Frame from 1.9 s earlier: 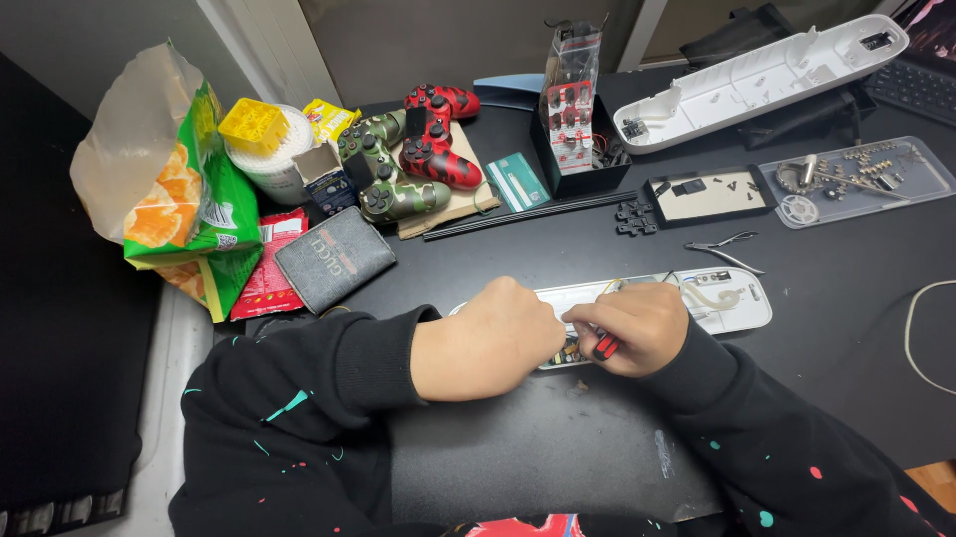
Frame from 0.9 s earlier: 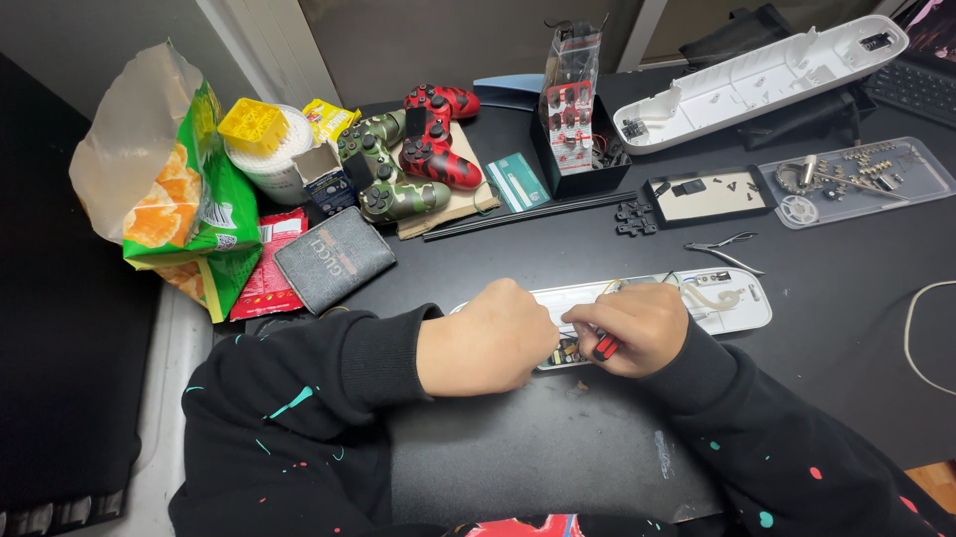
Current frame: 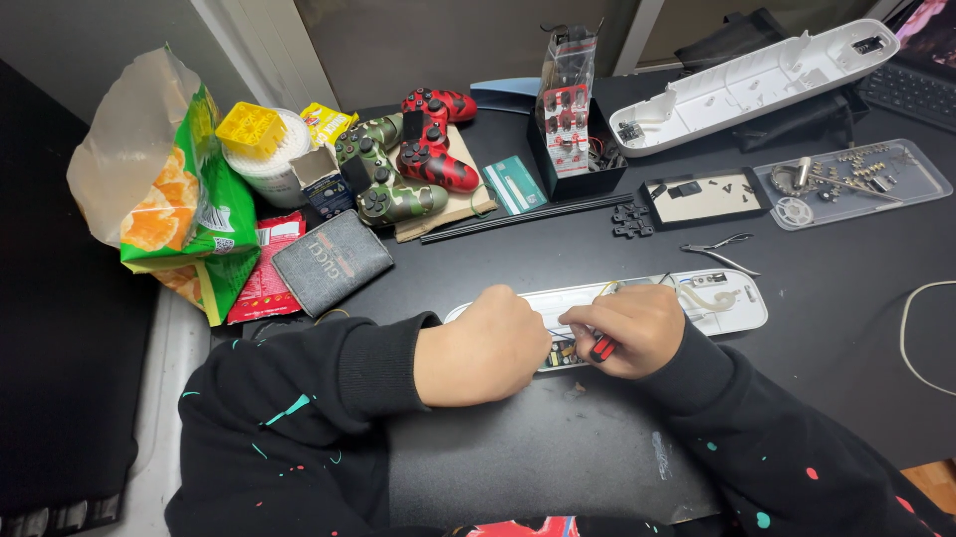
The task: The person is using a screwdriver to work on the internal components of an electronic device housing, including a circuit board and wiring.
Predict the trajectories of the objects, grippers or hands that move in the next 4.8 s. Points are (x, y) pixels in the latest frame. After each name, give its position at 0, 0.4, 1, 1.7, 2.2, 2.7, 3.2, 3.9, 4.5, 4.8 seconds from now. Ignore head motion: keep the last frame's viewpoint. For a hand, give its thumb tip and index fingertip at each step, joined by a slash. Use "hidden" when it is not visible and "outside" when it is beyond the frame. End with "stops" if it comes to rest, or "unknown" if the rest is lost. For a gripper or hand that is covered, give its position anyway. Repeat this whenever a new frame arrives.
red and black screwdriver: (602, 348) (602, 347) (605, 353) (607, 350) (621, 363) (619, 363) stops
thin blue wire: (562, 331) (561, 332) (573, 329) (580, 324) (570, 341) (569, 338) (566, 336) stops
left hand: (527, 366)/(503, 350) (532, 368)/(504, 354) (566, 322)/(524, 331) (576, 320)/(535, 324) (508, 362)/(500, 368) (508, 361)/(505, 362) (507, 348)/(502, 349) (511, 353)/(501, 350) (504, 360)/(496, 357) (508, 363)/(499, 359)
right hand: (576, 320)/(567, 323) (576, 320)/(567, 323) (576, 333)/(565, 320) (574, 325)/(569, 315) (588, 344)/(586, 345) (589, 345)/(592, 348) (585, 343)/(591, 347) stops

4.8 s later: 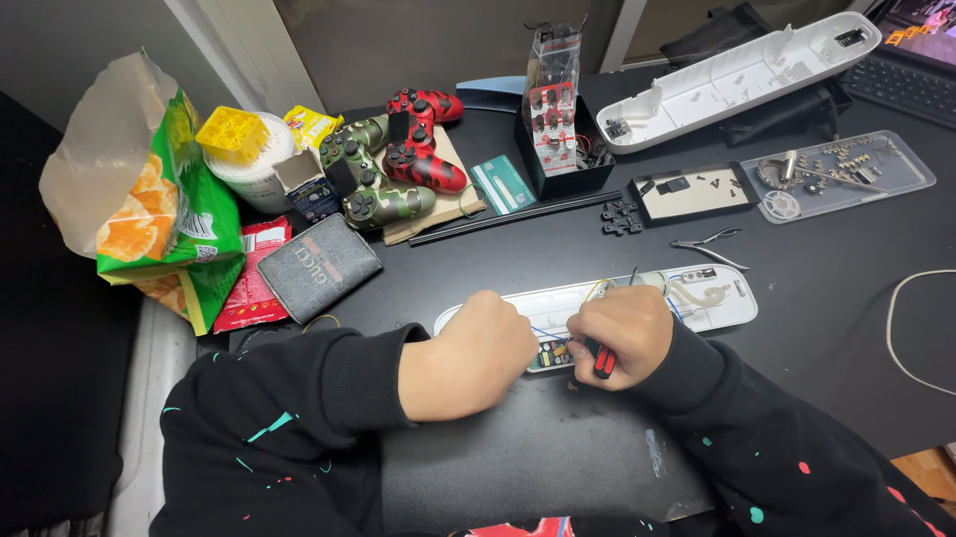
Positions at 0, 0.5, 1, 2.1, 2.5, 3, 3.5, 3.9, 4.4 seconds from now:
red and black screwdriver: (603, 361) (603, 360) (604, 358) (615, 352) stops
thin blue wire: (551, 336) (555, 338) (567, 336) (579, 323) (579, 322) (577, 330) (570, 332) (567, 331) (552, 333)
left hand: (500, 365)/(490, 361) (507, 346)/(497, 344) (541, 334)/(515, 336) (572, 320)/(548, 324) (575, 311)/(545, 324) (578, 324)/(560, 330) (583, 325)/(560, 332) (584, 318)/(562, 326) (576, 323)/(550, 318)
right hand: (571, 341)/(578, 344) (572, 340)/(575, 341) (572, 335)/(566, 327) (573, 326)/(575, 317) (571, 325)/(576, 316) (576, 326)/(578, 316) (577, 326)/(580, 319) (580, 323)/(583, 315) (571, 324)/(573, 320)

